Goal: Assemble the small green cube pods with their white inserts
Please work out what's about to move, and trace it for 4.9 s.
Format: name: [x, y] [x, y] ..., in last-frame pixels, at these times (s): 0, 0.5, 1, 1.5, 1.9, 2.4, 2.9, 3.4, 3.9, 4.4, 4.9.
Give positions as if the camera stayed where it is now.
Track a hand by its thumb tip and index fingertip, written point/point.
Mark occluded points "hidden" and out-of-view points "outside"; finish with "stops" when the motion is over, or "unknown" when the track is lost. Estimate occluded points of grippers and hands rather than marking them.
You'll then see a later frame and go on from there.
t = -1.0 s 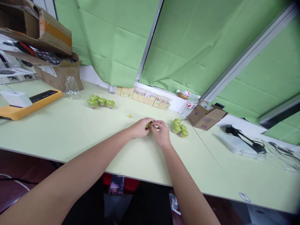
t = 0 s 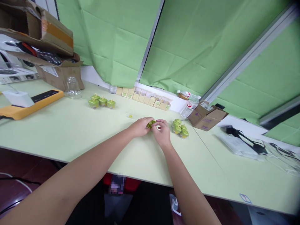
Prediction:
green cube pod: [150, 124] [145, 121] [147, 124] [149, 126] [150, 127] [150, 128] [149, 129] [148, 125] [150, 125] [150, 126] [154, 124]
left hand: [149, 128]/[155, 124] [147, 125]/[148, 119] [147, 128]/[150, 123] [149, 130]/[153, 125] [150, 130]/[154, 125] [148, 129]/[153, 125] [148, 131]/[151, 129] [150, 128]/[153, 123] [153, 129]/[156, 122] stops
right hand: [154, 125]/[153, 126] [156, 123]/[156, 124] [155, 127]/[157, 123] [154, 125]/[153, 123] [153, 126]/[151, 125] [152, 128]/[149, 128] [152, 129]/[149, 131] [151, 124]/[153, 122] [151, 124]/[149, 123] [151, 124]/[151, 126] [153, 125]/[154, 125]

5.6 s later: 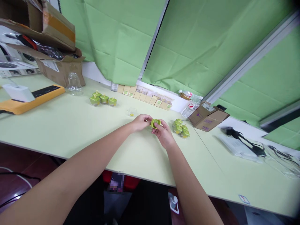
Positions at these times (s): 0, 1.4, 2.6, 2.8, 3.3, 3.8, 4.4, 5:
green cube pod: [155, 123] [148, 117] [148, 117] [148, 117] [149, 119] stops
left hand: [152, 124]/[154, 123] [146, 115]/[145, 117] [146, 115]/[145, 117] [146, 115]/[145, 117] [147, 117]/[146, 118] [147, 118]/[146, 119] [151, 118]/[147, 119] [151, 118]/[147, 119]

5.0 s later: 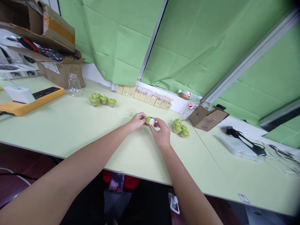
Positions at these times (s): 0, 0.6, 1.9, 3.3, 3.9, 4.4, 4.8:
green cube pod: [149, 120] [149, 119] [149, 119] [145, 116] [147, 117] [149, 123] [150, 126]
white insert: [152, 122] [152, 121] [152, 120] [149, 117] [150, 119] [149, 129] [151, 128]
left hand: [150, 118]/[147, 119] [151, 116]/[150, 118] [152, 115]/[153, 117] [149, 112]/[150, 115] [151, 113]/[151, 117] [154, 128]/[151, 124] [156, 131]/[153, 126]
right hand: [151, 125]/[153, 119] [151, 125]/[154, 119] [151, 124]/[154, 119] [156, 122]/[159, 121] [154, 124]/[158, 120] [154, 122]/[152, 124] [153, 123]/[152, 126]

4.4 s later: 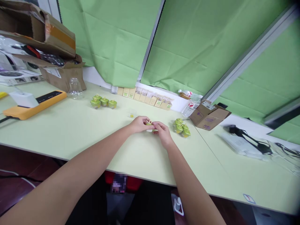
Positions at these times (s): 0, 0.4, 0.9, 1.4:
green cube pod: [149, 124] [150, 126] [154, 125] [159, 123]
white insert: [150, 129] [152, 128] [154, 127] [156, 125]
small clear cup with yellow spot: [132, 114] [132, 114] [132, 114] [139, 119]
left hand: [155, 128]/[151, 124] [157, 131]/[154, 127] [156, 126]/[155, 123] [142, 122]/[144, 118]
right hand: [155, 123]/[152, 124] [153, 124]/[153, 126] [158, 121]/[157, 123] [163, 119]/[161, 121]

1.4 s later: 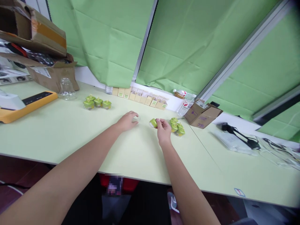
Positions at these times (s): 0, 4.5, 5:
green cube pod: [154, 122] [146, 126] [148, 127]
small clear cup with yellow spot: [135, 119] [146, 129] [147, 130]
left hand: [138, 122]/[139, 118] [149, 130]/[148, 125] [149, 131]/[149, 126]

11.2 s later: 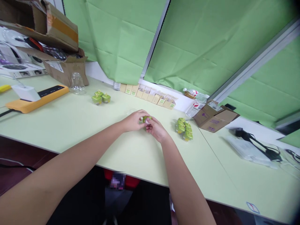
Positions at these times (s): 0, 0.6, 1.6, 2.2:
left hand: [147, 124]/[152, 118] [146, 125]/[153, 118] [148, 127]/[148, 122] [143, 121]/[145, 117]
right hand: [147, 118]/[146, 119] [147, 121]/[145, 120] [151, 120]/[148, 123] [147, 124]/[147, 125]

